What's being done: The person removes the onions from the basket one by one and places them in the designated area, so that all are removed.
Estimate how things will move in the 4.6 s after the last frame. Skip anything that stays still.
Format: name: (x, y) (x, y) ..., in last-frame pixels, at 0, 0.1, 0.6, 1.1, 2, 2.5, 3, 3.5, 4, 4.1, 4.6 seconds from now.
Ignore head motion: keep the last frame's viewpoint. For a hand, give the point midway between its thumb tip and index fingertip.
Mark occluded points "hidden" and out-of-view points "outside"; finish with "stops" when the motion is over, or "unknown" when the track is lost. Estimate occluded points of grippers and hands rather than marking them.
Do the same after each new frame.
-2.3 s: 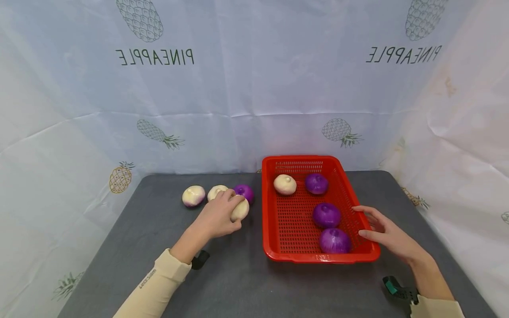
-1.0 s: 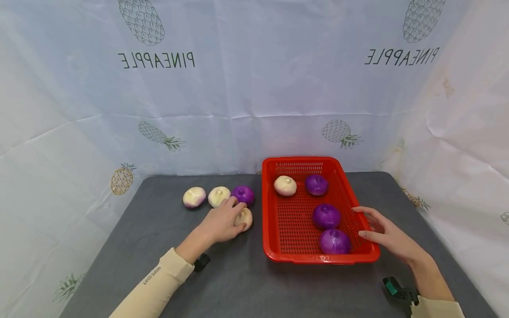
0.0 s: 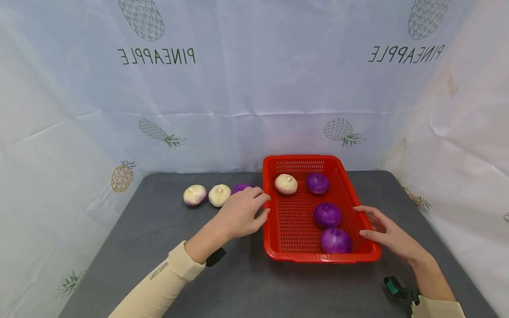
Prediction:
purple onion: (328, 216) (328, 216) (328, 216) (328, 216) (328, 216) (329, 216) (328, 215) (323, 207) (318, 194) (315, 189) (290, 176)
left hand: (268, 209) (271, 209) (298, 200) (323, 196) (337, 210) (338, 220) (338, 222) (334, 215) (326, 201) (322, 198) (297, 182)

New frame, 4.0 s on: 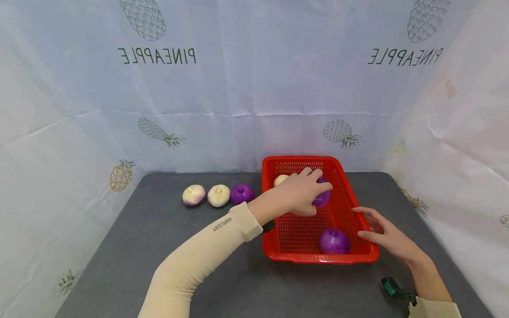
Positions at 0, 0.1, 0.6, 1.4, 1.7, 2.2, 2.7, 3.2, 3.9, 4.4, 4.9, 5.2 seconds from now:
purple onion: (317, 194) (314, 190) (290, 176) (243, 181) (228, 187) (218, 198) (213, 210) (214, 217) stops
left hand: (325, 202) (321, 199) (296, 182) (248, 186) (233, 193) (222, 204) (217, 216) (218, 220) (221, 218) (224, 207) (246, 207) (265, 212)

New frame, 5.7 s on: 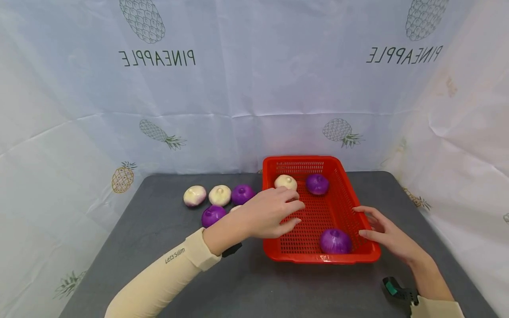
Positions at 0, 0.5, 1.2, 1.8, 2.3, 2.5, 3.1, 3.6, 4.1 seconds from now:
large purple onion: (336, 242) (336, 242) (336, 242) (336, 242) (335, 242) (333, 240) (323, 224) (306, 211) (274, 202)
left hand: (301, 219) (333, 225) (343, 239) (345, 253) (344, 252) (342, 250) (333, 236) (314, 221) (280, 211)

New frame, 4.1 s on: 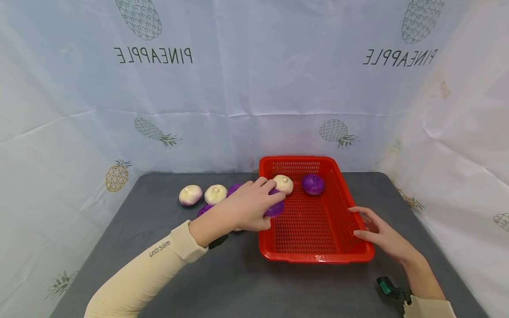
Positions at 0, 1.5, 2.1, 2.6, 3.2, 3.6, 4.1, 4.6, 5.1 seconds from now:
large purple onion: (270, 202) (185, 206) (184, 216) stops
left hand: (276, 211) (189, 210) (187, 217) (187, 217) (187, 204) (201, 196) (235, 180) (264, 169) (284, 160)

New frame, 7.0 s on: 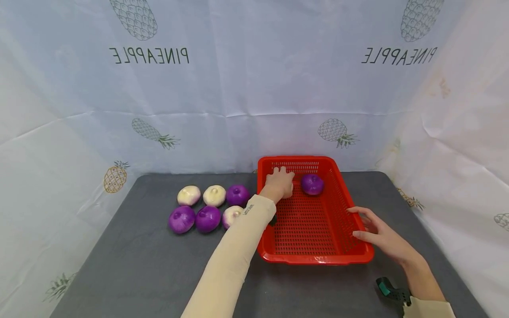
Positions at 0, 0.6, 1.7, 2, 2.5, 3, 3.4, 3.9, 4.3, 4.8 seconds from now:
white onion: (282, 185) (291, 178) (264, 177) (252, 184) (239, 206) (233, 228) (233, 243) (232, 245) (235, 246) (236, 246)
left hand: (294, 181) (301, 176) (269, 178) (256, 186) (244, 209) (238, 233) (237, 249) (237, 249) (236, 246) (237, 228)

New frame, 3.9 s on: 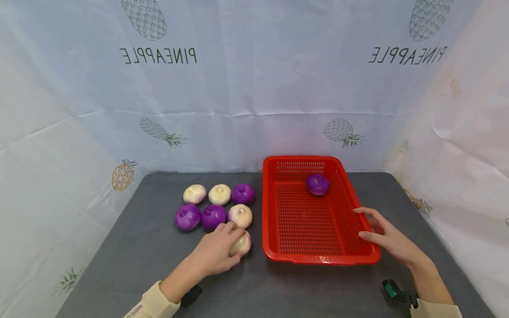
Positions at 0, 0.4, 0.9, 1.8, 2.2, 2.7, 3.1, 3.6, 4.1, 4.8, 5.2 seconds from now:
left hand: (243, 248) (242, 245) (243, 227) (290, 190) (306, 174) (317, 156) (326, 158) (330, 170) (329, 181) (328, 184) (326, 180)

